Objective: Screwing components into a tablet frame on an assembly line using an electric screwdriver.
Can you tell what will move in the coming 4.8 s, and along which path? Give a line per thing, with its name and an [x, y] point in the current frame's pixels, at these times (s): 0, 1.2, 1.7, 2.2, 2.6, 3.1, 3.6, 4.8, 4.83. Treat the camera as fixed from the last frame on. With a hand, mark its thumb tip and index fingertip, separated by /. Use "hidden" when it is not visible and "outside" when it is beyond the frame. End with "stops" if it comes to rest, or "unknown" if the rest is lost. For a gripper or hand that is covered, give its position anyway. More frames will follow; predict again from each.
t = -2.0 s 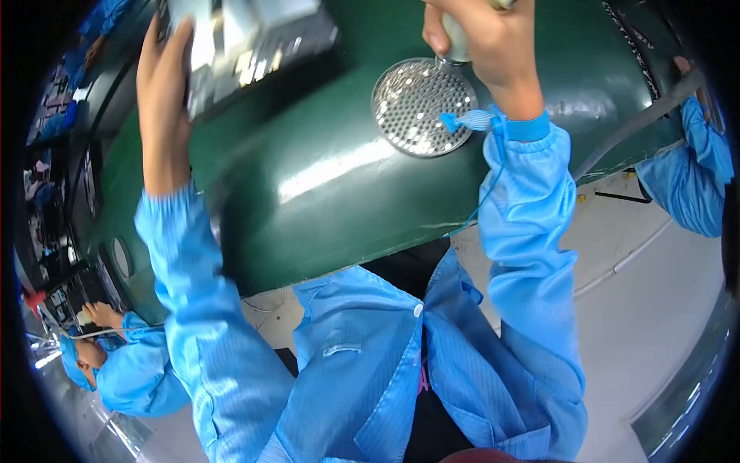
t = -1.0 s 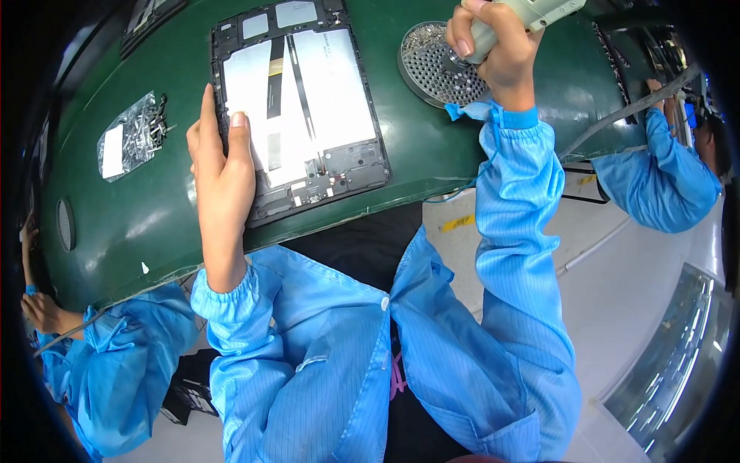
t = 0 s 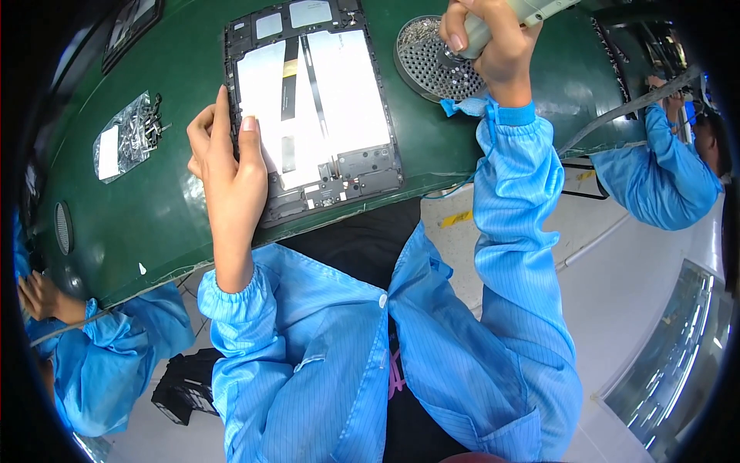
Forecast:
pale green electric screwdriver: [511, 14] outside [510, 10] [493, 17] [491, 18] [516, 7] outside outside outside
left hand: [248, 121]/[228, 93] [459, 76]/[442, 50] [396, 39]/[414, 18] [187, 30]/[189, 20] [193, 32]/[195, 20] [194, 31]/[197, 19] [193, 32]/[196, 22] [144, 63]/[154, 51] [155, 55]/[167, 44]

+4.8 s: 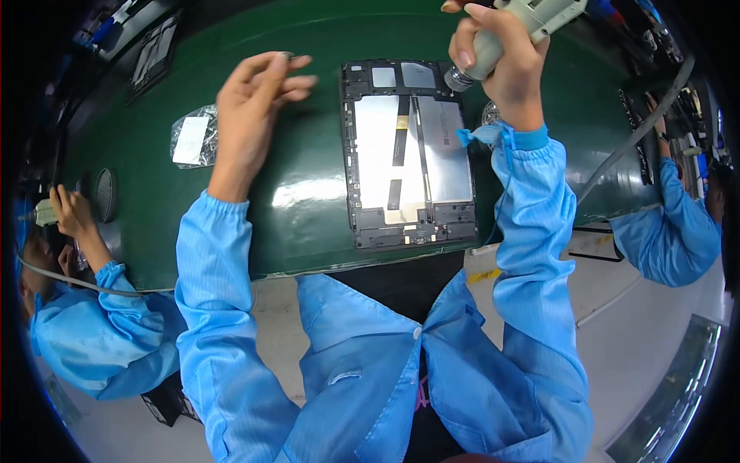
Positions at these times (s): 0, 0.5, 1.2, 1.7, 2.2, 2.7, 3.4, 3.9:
pale green electric screwdriver: [523, 23] outside [388, 13] [380, 22] [376, 22] [373, 28] [410, 18] [396, 34]
small metal component: [288, 56] [327, 37] [358, 51] [362, 57] [363, 62] [361, 65] [375, 99] [371, 104]
left hand: [277, 62]/[283, 56] [322, 43]/[328, 38] [350, 57]/[354, 53] [350, 62]/[351, 56] [352, 65]/[353, 58] [345, 69]/[349, 64] [364, 98]/[371, 97] [364, 97]/[370, 99]
right hand: [477, 6]/outside outside outside outside outside outside [363, 17]/[350, 15] [357, 16]/[347, 21]

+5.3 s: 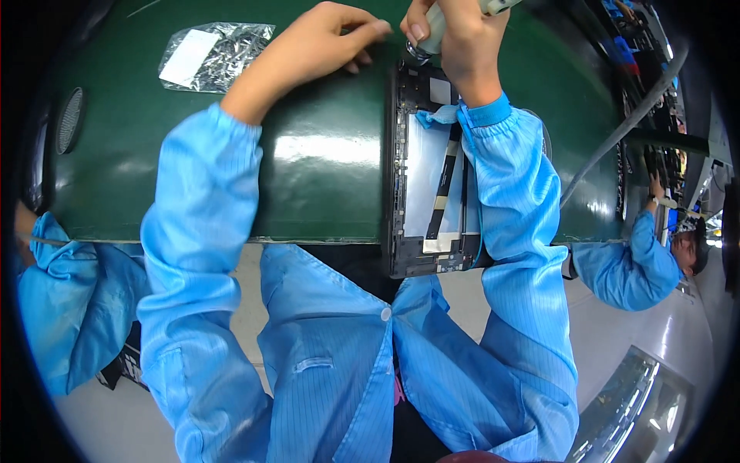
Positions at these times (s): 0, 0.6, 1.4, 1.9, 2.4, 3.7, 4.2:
black tablet frame with silver panel: [442, 171] [451, 175] [466, 57] outside outside stops
pale green electric screwdriver: [451, 19] [601, 48] [588, 114] [605, 91] [611, 129] [592, 130] [589, 127]
left hand: [384, 40]/[383, 45] [377, 222]/[406, 221] [398, 63]/[403, 65] outside [425, 65]/[437, 61] [502, 172]/[532, 104] [505, 172]/[533, 102]
right hand: outside [574, 22]/[556, 1] [608, 76]/[601, 66] [582, 73]/[580, 66] [583, 111]/[575, 103] [577, 100]/[571, 87] [575, 97]/[569, 85]

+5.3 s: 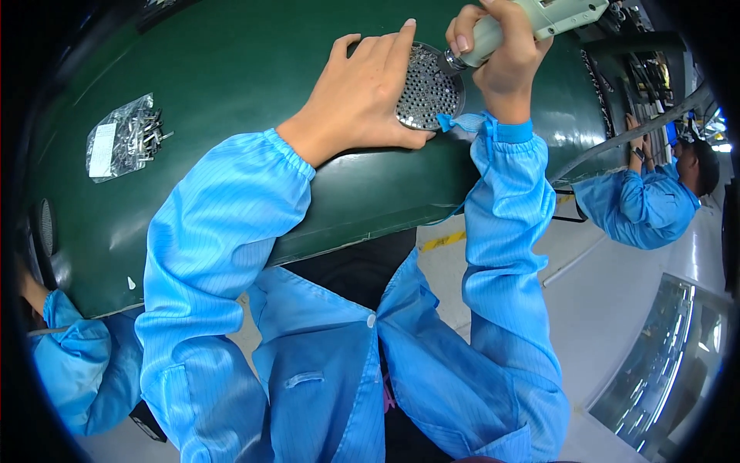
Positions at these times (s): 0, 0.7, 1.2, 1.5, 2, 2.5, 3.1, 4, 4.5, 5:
pale green electric screwdriver: [526, 23] outside [398, 2] [392, 9] [389, 7] [391, 8] outside outside outside outside
left hand: [421, 130]/[411, 27] [312, 101]/[307, 76] [327, 114]/[320, 92] [326, 110]/[317, 93] [321, 107]/[316, 93] [326, 113]/[316, 92] [324, 96]/[297, 113] outside outside outside

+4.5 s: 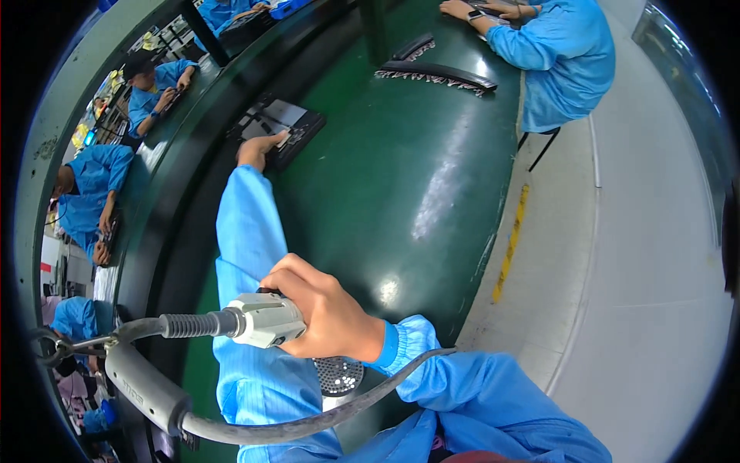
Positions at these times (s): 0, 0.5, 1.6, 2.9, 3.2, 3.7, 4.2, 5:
black tablet frame with silver panel: [280, 127] [208, 214] [350, 442] stops
pale green electric screwdriver: [272, 321] [255, 294] [253, 308] [241, 349] [230, 384] [239, 435] [261, 441] [274, 451]
small metal component: hidden hidden hidden [242, 441] [252, 432] [271, 414] [279, 411] hidden
left hand: [299, 118]/[296, 123] [172, 227]/[169, 222] [259, 450]/[255, 449] [233, 445]/[230, 430] [251, 428]/[248, 416] [272, 424]/[270, 413] [280, 420]/[276, 411] [282, 425]/[283, 419]
right hand: [272, 327]/[264, 290] [257, 330]/[254, 301] [241, 326]/[233, 314] [232, 362]/[228, 353] [218, 396]/[212, 384] [209, 442]/[206, 432] [218, 448]/[214, 439] [233, 457]/[241, 452]

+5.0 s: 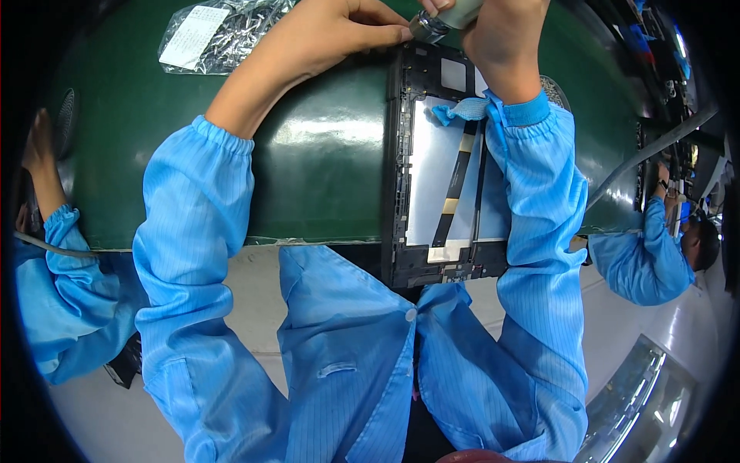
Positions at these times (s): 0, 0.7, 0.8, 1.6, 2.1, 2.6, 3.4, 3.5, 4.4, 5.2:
black tablet frame with silver panel: [451, 168] [451, 168] [451, 168] [451, 168] [442, 200] [408, 32] outside outside outside hidden
pale green electric screwdriver: [457, 12] [445, 18] [444, 19] outside [654, 82] [659, 96] [641, 89] [640, 103] [641, 120] [631, 112]
left hand: [402, 34]/[396, 36] [406, 32]/[397, 34] [406, 33]/[397, 34] [335, 184]/[317, 235] [391, 274]/[390, 250] [328, 73]/[331, 70] [510, 76]/[509, 11] [504, 142]/[531, 58] [531, 156]/[554, 84] [529, 143]/[554, 80]
right hand: outside outside outside outside [634, 55]/[624, 31] [640, 72]/[635, 61] [623, 71]/[613, 66] [622, 80]/[614, 72] [615, 99]/[607, 81] [614, 85]/[603, 69]

